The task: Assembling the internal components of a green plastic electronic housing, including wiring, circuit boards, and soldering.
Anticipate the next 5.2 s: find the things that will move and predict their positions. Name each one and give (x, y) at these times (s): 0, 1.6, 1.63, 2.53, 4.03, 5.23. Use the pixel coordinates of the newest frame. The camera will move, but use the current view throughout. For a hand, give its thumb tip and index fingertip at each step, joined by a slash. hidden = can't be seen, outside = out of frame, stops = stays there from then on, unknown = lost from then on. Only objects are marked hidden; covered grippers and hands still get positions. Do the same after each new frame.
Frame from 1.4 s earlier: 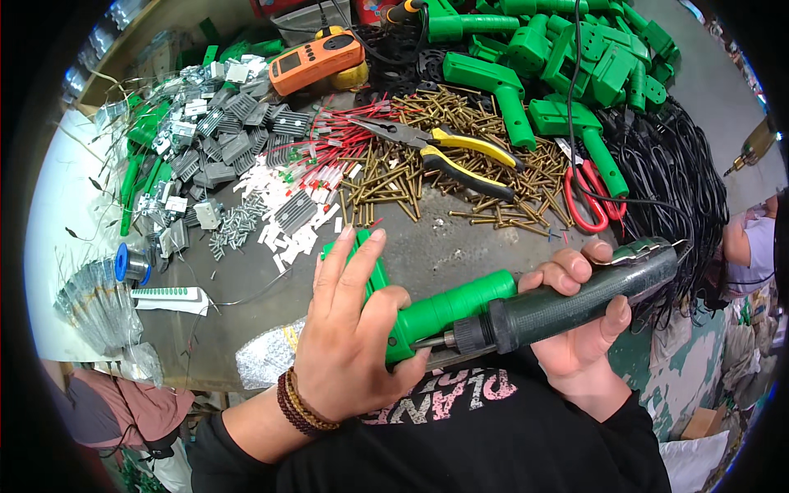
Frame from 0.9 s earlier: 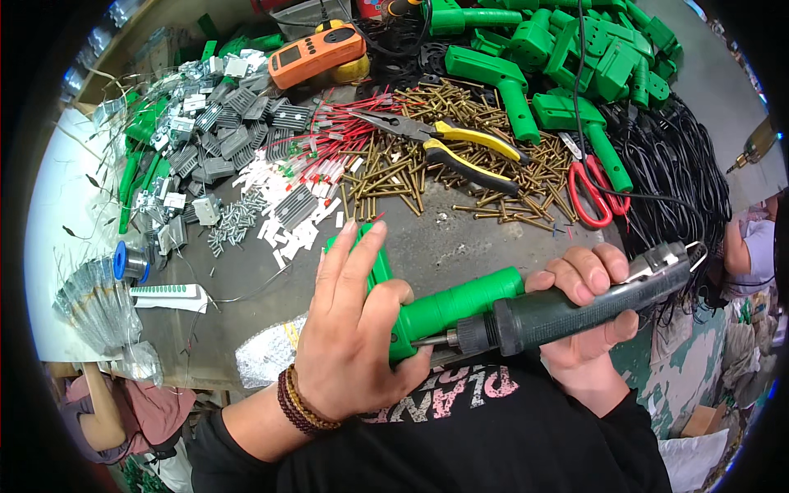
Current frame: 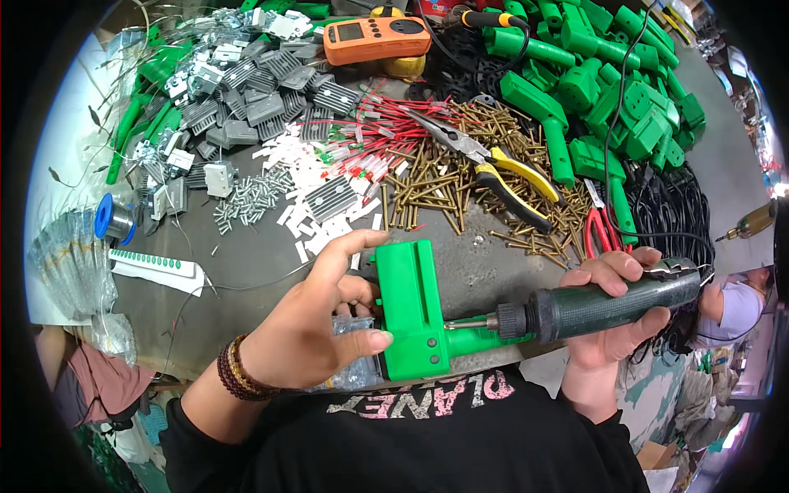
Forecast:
dark electric screwdriver: (594, 308) (705, 236) (712, 206) (649, 192) stops
green housing with wrapped metal plate: (413, 320) (406, 308) (411, 307) (425, 314) (413, 342) (413, 342)
indicator light with red wires: hidden hidden hidden (376, 172) hidden (463, 268)
left hand: (382, 340)/(378, 239) (390, 372)/(420, 363) (389, 374)/(416, 357) (419, 336)/(396, 321) (410, 270)/(392, 280) (413, 271)/(395, 280)
right hand: (666, 326)/(658, 249) (716, 223)/(708, 203) (703, 206)/(697, 195) (388, 171)/(379, 156) (465, 303)/(452, 290) (491, 326)/(457, 305)

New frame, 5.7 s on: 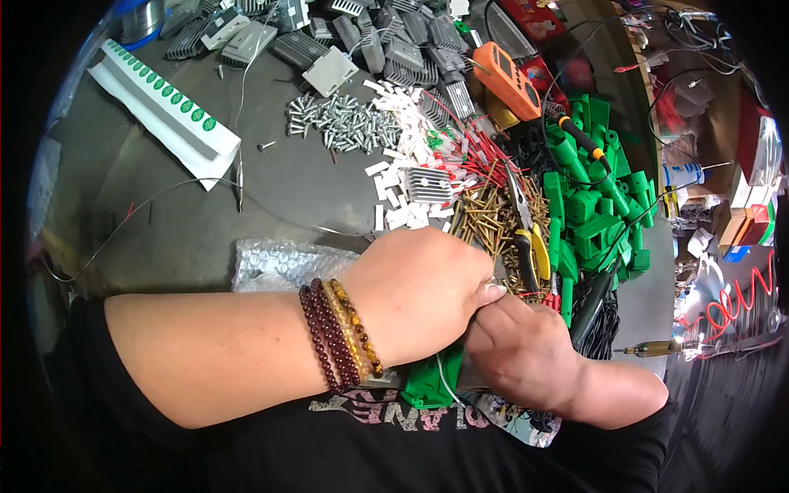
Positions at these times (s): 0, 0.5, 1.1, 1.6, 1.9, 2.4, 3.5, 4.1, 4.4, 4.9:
indicator light with red wires: (524, 295) (493, 307) (479, 300) (462, 316) (458, 314) (473, 287) (501, 291) (501, 295) (505, 291) (527, 282)
left hand: (500, 292)/(464, 291) (499, 293)/(460, 294) (473, 300)/(459, 292) (452, 304)/(452, 293) (453, 291)/(460, 283) (443, 307)/(449, 296) (464, 306)/(463, 292) (462, 312)/(470, 296) (464, 310)/(469, 295) (449, 307)/(466, 300)
right hand: (484, 354)/(486, 343) (463, 330)/(474, 299) (481, 325)/(486, 308) (494, 318)/(497, 308) (486, 320)/(493, 311) (477, 325)/(487, 314) (474, 319)/(476, 308) (469, 325)/(471, 316) (467, 325)/(469, 315) (498, 329)/(510, 316)

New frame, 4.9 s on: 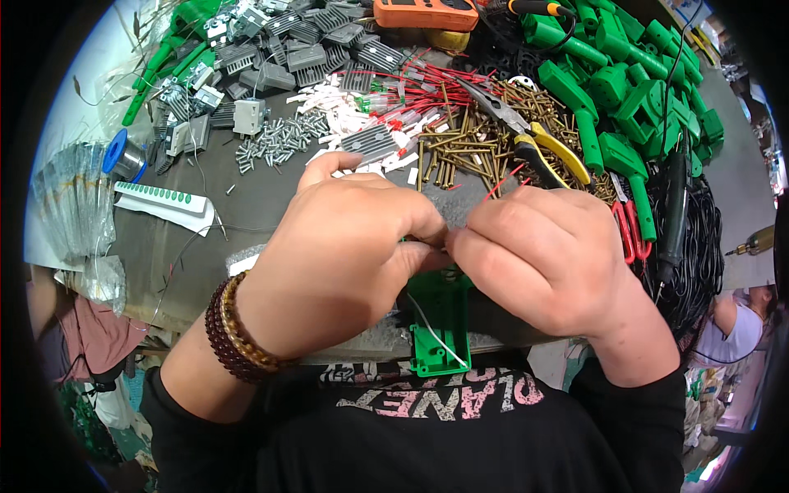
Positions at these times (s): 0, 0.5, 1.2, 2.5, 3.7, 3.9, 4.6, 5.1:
indicator light with red wires: (493, 192) (480, 205) (477, 193) (474, 201) (454, 253) (457, 250) (455, 239) (454, 242)
small white insulating sleeve: hidden hidden hidden hidden hidden (493, 251) (469, 261) (448, 274)
left hand: (410, 257)/(421, 243) (434, 265)/(435, 261) (447, 244)/(441, 234) (452, 262)/(438, 247) (437, 279)/(432, 263) (442, 276)/(438, 263) (444, 277)/(435, 263) (445, 287)/(430, 261)
right hand: (481, 264)/(473, 243) (481, 263)/(488, 251) (484, 257)/(495, 247) (487, 253)/(498, 245) (480, 164)/(476, 145) (503, 252)/(497, 233) (488, 266)/(477, 251) (478, 273)/(471, 262)

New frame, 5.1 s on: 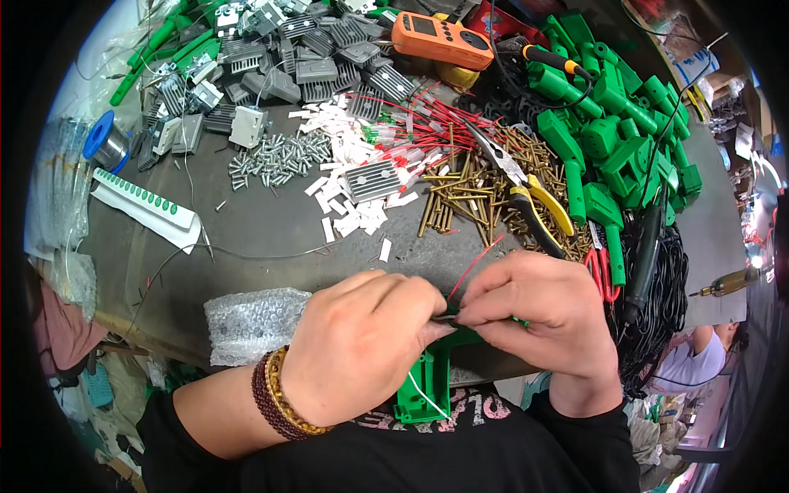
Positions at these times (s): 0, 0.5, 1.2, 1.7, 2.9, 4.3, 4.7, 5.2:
green housing with wrapped metal plate: (436, 350) (436, 350) (436, 350) (436, 350) (433, 329) (477, 325) stops
indicator light with red wires: (454, 291) (452, 296) (456, 289) (444, 292) (441, 319) (462, 298) (452, 308) (433, 304)
small white insulating sleeve: (444, 319) (445, 322) (446, 317) (447, 313) (420, 303) hidden hidden hidden
left hand: (440, 331)/(431, 309) (439, 335)/(421, 325) (440, 335)/(442, 314) (431, 325)/(427, 312) (414, 390)/(426, 381) (443, 371)/(451, 358) (446, 363)/(439, 373) (431, 368)/(438, 357)
right hand: (473, 320)/(469, 312) (471, 324)/(464, 312) (475, 323)/(480, 314) (480, 311)/(484, 302) (513, 388)/(504, 364) (479, 364)/(490, 359) (502, 351)/(509, 347) (456, 360)/(471, 354)

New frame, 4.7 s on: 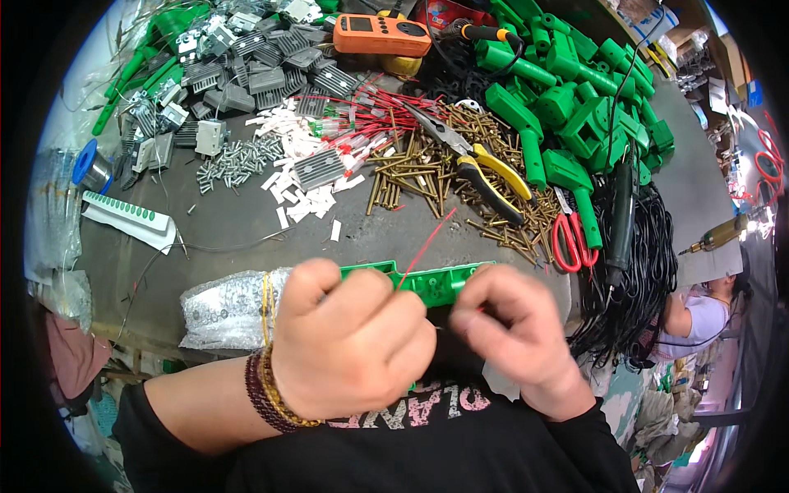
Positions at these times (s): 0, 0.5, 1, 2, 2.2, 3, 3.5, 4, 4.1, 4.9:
green housing with wrapped metal plate: (419, 286) (419, 286) (392, 307) (373, 292) stops
indicator light with red wires: (404, 279) (396, 278) (390, 288) stops
black power cord: hidden hidden (661, 230) (691, 194) (697, 218) (574, 216) (575, 222) (580, 231) (585, 230) (592, 237)
small white insulating sleeve: hidden hidden hidden hidden hidden hidden hidden (393, 316) (407, 352) (432, 367)
left hand: (402, 333)/(391, 341) (386, 338)/(387, 324) (344, 354)/(348, 282) (523, 464)/(594, 404) (561, 418)/(580, 353) (421, 170)/(411, 161) (402, 156)/(389, 148) (373, 329)/(379, 312) (383, 359)/(390, 346) (419, 379)/(417, 356)
right hand: (461, 318)/(468, 313) (413, 330)/(424, 320) (646, 222)/(654, 221) (713, 215)/(712, 151) (698, 141)/(694, 112) (433, 372)/(424, 355) (441, 368)/(427, 349) (443, 359)/(450, 341) (448, 354)/(449, 340) (457, 372)/(460, 366)

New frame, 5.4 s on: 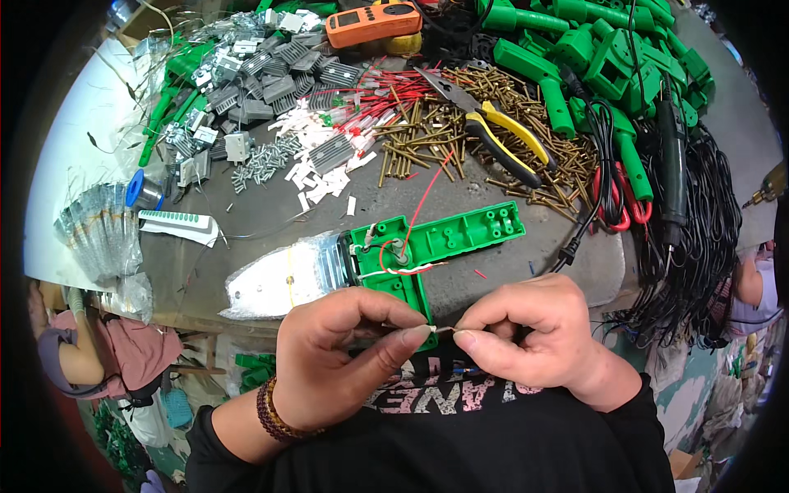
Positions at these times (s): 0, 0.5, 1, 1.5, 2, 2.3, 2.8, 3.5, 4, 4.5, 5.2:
indicator light with red wires: (401, 250) (401, 250) (401, 250) (401, 250) (401, 250) (401, 250) (401, 250) (401, 250) (401, 250) (401, 250) (444, 205)
black power cord: (605, 173) (596, 169) (580, 152) (582, 154) (570, 155) (559, 149) (545, 143) (549, 142) (553, 141) (565, 142) (584, 141)
small white insulating sleeve: (433, 329) (439, 335) (448, 335) hidden hidden hidden hidden hidden hidden hidden (468, 267)
left hand: (417, 342)/(414, 323) (419, 346)/(418, 335) (434, 357)/(445, 341) (415, 353)/(408, 334) (407, 314)/(405, 279) (400, 308)/(405, 283) (394, 303)/(406, 276) (402, 312)/(407, 294) (412, 322)/(408, 298) (414, 324)/(407, 295) (421, 245)/(425, 212)
right hand: (461, 340)/(468, 334) (451, 348)/(458, 337) (457, 367)/(428, 279) (452, 339)/(426, 314) (460, 318)/(455, 307) (444, 298)/(445, 286) (437, 292)/(441, 282) (447, 300)/(444, 290) (443, 316)/(435, 297) (456, 299)/(461, 284) (467, 229)/(470, 225)

